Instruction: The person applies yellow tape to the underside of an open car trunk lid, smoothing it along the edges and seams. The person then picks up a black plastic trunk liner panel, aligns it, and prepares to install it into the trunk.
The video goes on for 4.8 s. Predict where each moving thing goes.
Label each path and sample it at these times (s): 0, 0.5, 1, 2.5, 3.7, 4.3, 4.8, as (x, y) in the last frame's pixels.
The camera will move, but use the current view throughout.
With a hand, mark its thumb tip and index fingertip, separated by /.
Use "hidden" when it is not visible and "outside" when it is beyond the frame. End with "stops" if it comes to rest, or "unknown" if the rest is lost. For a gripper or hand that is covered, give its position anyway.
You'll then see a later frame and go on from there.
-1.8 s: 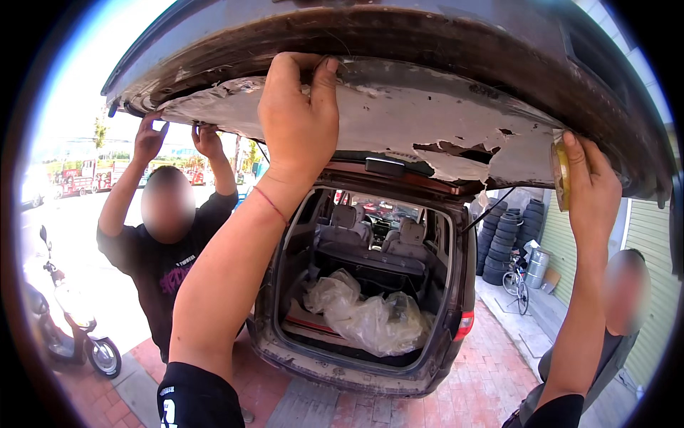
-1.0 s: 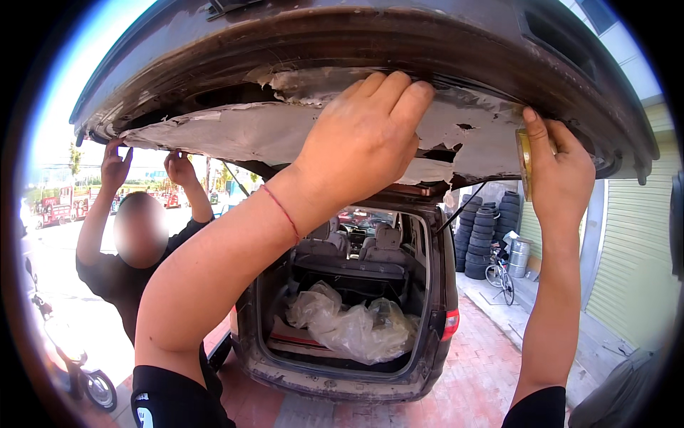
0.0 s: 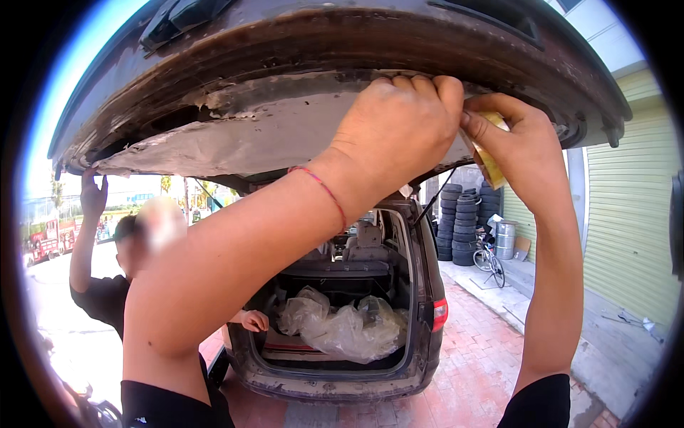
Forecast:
yellow tape roll: (488, 152) (543, 161) (551, 170) (551, 164) (517, 244) (460, 361) (437, 387)
left hand: (430, 109)/(430, 97) (440, 118)/(444, 110) (517, 140)/(530, 127) (500, 90)/(475, 119) (561, 127)/(551, 124) (544, 157)/(553, 150) (505, 136)/(531, 126)
right hand: (463, 116)/(473, 115) (543, 117)/(546, 129) (556, 139)/(548, 133) (563, 131)/(554, 129) (540, 206)/(536, 203) (467, 344)/(463, 346) (440, 371)/(436, 372)

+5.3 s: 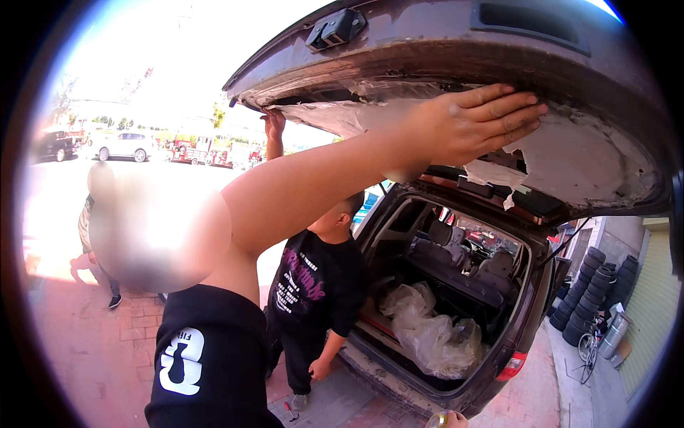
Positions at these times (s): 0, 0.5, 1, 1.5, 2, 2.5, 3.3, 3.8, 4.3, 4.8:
yellow tape roll: (438, 422) outside (295, 419) (276, 383) (261, 348) (306, 382) (307, 158) (309, 142) (340, 115) (356, 99)
left hand: (493, 136)/(533, 121) (323, 423)/(320, 409) (292, 413)/(291, 412) (243, 348)/(245, 345) (259, 282)/(269, 272) (326, 108)/(330, 96) (285, 161)/(289, 125) (284, 121)/(284, 120) (289, 102)/(288, 103) (294, 98)/(290, 101)
right hand: (448, 414)/(446, 412) (378, 426)/(376, 427) (296, 408)/(295, 406) (239, 376)/(242, 378) (260, 341)/(267, 348) (302, 379)/(308, 380) (307, 150)/(312, 150) (308, 147)/(313, 126) (328, 97)/(352, 95) (343, 88)/(367, 91)

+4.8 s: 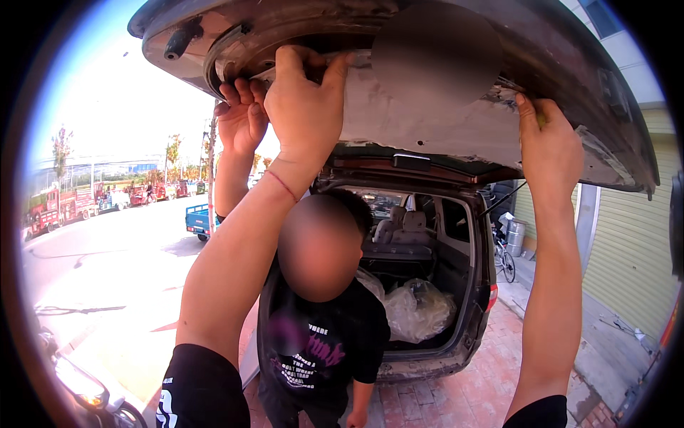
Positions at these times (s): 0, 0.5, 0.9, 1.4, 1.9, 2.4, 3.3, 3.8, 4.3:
yellow tape roll: (538, 123) (536, 119) (525, 117) (527, 116) (581, 173) (578, 170) (574, 165) (563, 161) (574, 155)
left hand: (343, 60)/(319, 63) (399, 95)/(417, 70) (373, 83)/(396, 62) (450, 143)/(482, 129) (442, 102)/(474, 94) (524, 135)/(554, 128) (585, 134)/(554, 133) (576, 132)/(561, 132) (577, 134)/(560, 136)
right hand: (521, 98)/(534, 112) (518, 94)/(531, 108) (513, 89)/(525, 104) (511, 91)/(525, 107) (580, 149)/(590, 156) (577, 124)/(583, 133) (591, 134)/(582, 131) (586, 134)/(577, 128) (589, 134)/(586, 129)

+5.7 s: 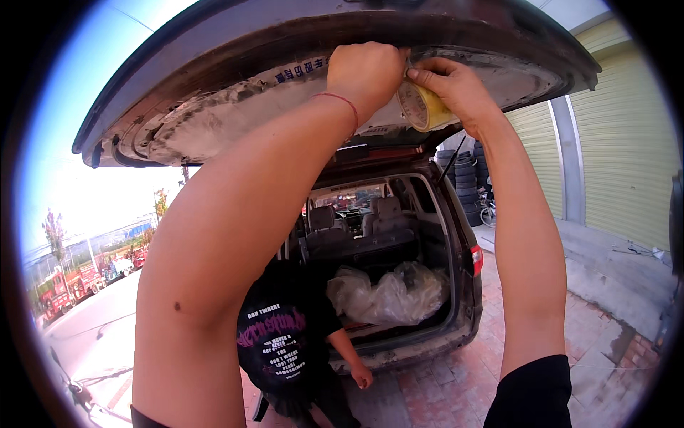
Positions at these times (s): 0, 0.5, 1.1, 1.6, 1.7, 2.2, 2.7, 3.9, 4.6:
yellow tape roll: (425, 105) (449, 88) (458, 92) (460, 87) (455, 87) (454, 73) (443, 215) (396, 353) (302, 394)
left hand: (399, 62)/(393, 65) (426, 71)/(394, 78) (421, 63)/(415, 66) (437, 63)/(431, 65) (445, 62)/(428, 66) (455, 57)/(427, 69) (455, 70)/(434, 73) (234, 339)/(224, 330) (279, 418)/(277, 406)
right hand: (413, 73)/(413, 76) (436, 57)/(447, 60) (446, 69)/(458, 65) (459, 58)/(467, 59) (458, 57)/(464, 59) (460, 56)/(463, 55) (454, 189)/(449, 192) (393, 332)/(393, 336) (303, 392)/(303, 386)

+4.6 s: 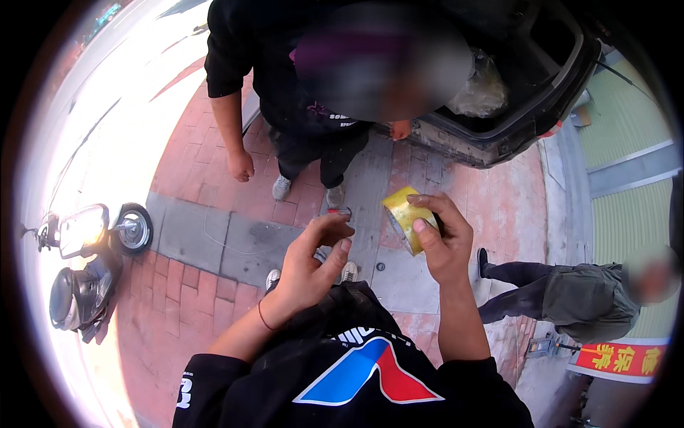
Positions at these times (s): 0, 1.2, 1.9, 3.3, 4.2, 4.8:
yellow tape roll: (411, 220) hidden (304, 332) hidden hidden hidden
left hand: (351, 248)/(344, 218) (311, 372)/(314, 359) unknown
right hand: (419, 222)/(414, 203) (324, 365)/(331, 354) (303, 325)/(313, 318) unknown

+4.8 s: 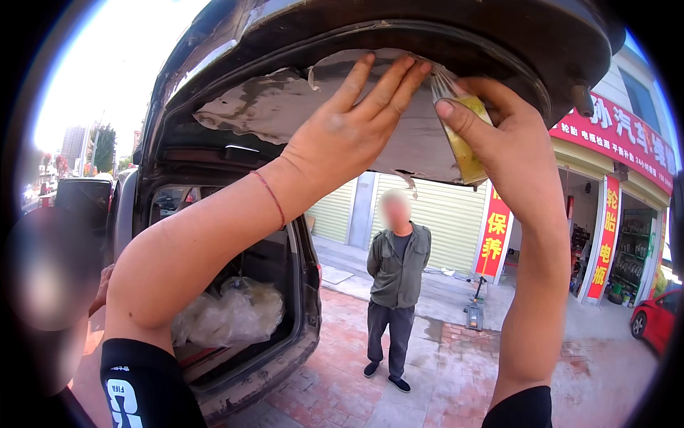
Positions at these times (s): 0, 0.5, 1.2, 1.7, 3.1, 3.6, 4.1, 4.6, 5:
yellow tape roll: (466, 137) (497, 174) (494, 170) (490, 170) (490, 158) (487, 146) (488, 142) (420, 249) (381, 361)
left hand: (375, 124)/(389, 97) (397, 129)/(422, 100) (413, 102)/(452, 82) (458, 123)/(476, 112) (478, 131)/(476, 118) (490, 139)/(477, 125) (483, 134)/(474, 119) (483, 133)/(476, 117) (474, 149)/(472, 128)
right hand: (454, 102)/(470, 103) (494, 128)/(499, 142) (492, 114)/(494, 148) (492, 118)/(489, 142) (500, 134)/(495, 134) (505, 134)/(500, 139) (506, 132)/(499, 132) (444, 230)/(435, 230) (391, 343)/(385, 344)

